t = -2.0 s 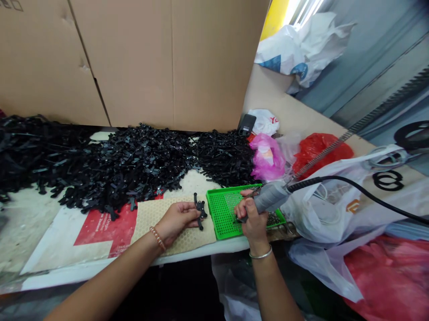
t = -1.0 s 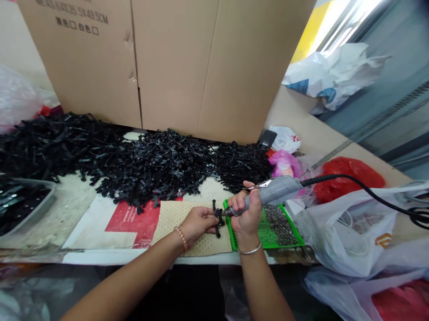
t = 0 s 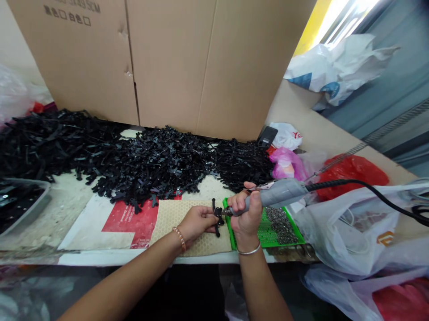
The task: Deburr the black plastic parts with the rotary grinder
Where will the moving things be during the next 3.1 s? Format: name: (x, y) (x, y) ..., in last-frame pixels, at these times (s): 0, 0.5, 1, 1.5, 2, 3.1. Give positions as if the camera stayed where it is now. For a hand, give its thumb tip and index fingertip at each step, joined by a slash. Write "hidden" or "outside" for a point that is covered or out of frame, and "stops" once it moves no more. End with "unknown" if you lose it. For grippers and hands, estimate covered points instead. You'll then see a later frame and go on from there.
grey corded rotary tool: (271, 195) (266, 196) (265, 195) (268, 198) (269, 198) (259, 193)
right hand: (255, 191)/(246, 186) (251, 191)/(243, 187) (249, 191)/(242, 187) (251, 194)/(243, 189) (251, 194)/(244, 190) (237, 194)/(231, 193)

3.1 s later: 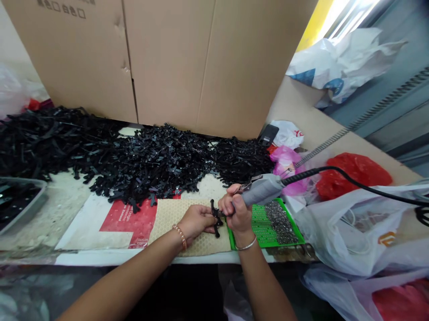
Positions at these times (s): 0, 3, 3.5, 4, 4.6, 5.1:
grey corded rotary tool: (256, 193) hidden hidden hidden (247, 173) (247, 173)
flat black plastic strip: hidden hidden hidden (53, 123) (120, 184) (189, 204)
black plastic link arm: hidden hidden hidden hidden (160, 191) (204, 207)
left hand: (223, 221)/(218, 218) (38, 157)/(57, 144) (41, 140)/(52, 143) (57, 127)/(72, 125) (129, 187)/(138, 185) (197, 208)/(185, 207)

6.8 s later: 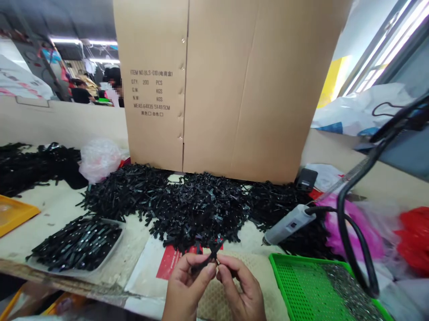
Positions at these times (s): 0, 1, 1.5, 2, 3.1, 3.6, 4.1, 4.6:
flat black plastic strip: (206, 259) hidden hidden (210, 249) (210, 257) (206, 263) (212, 270) (220, 270)
black plastic link arm: (217, 261) hidden hidden (219, 262) (217, 275) (212, 281) (213, 295) (222, 308)
small black plastic cross piece: hidden hidden hidden hidden (215, 254) (213, 258) (217, 262) (223, 257)

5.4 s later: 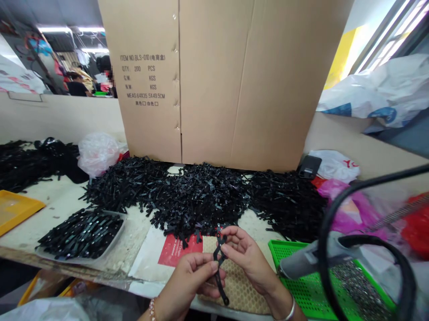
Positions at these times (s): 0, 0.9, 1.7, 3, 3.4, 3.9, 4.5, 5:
grey corded rotary tool: (314, 256) (314, 256) (314, 256) (329, 223) (387, 290) (374, 291) stops
flat black plastic strip: (217, 254) (213, 253) (202, 254) (268, 266) (269, 268) stops
black plastic link arm: (221, 287) (216, 287) (211, 276) (267, 280) stops
small black plastic cross piece: (221, 243) (218, 244) (213, 246) (266, 253) stops
left hand: (224, 261)/(226, 270) (218, 261)/(221, 266) (210, 255)/(204, 243) (280, 264)/(270, 267) (281, 268)/(270, 271) stops
right hand: (222, 247)/(222, 235) (219, 247)/(219, 234) (217, 245)/(219, 239) (295, 225)/(295, 218) (339, 270)/(333, 264) (330, 270)/(327, 267) stops

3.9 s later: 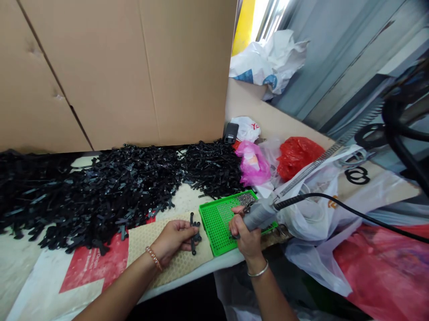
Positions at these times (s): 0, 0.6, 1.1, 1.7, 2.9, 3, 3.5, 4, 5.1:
grey corded rotary tool: (255, 218) (254, 217) (254, 218) (264, 206) (223, 194) (223, 194) (224, 194) (226, 195) (215, 196)
right hand: (234, 214)/(234, 211) (233, 216)/(233, 212) (232, 216)/(233, 211) (239, 202)/(236, 197) (206, 193)/(205, 190) (207, 194)/(206, 190) (207, 195)/(206, 191) (208, 195)/(207, 191) (197, 199)/(198, 195)

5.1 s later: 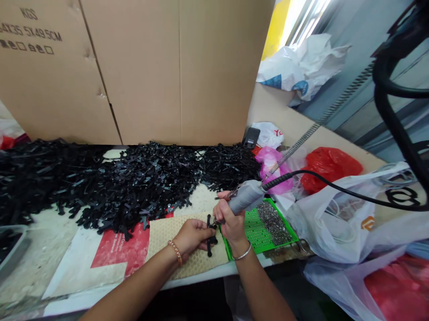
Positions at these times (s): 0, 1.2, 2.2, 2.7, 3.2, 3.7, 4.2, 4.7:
grey corded rotary tool: (241, 200) (256, 185) (256, 185) (256, 185) (256, 185) (256, 185) (230, 195) (255, 210)
right hand: (219, 200)/(220, 196) (252, 244)/(256, 245) (250, 248)/(248, 245) (240, 253)/(244, 240) (243, 247)/(246, 239) (253, 237)/(255, 231) (214, 235)/(220, 196) (233, 213)/(234, 193)

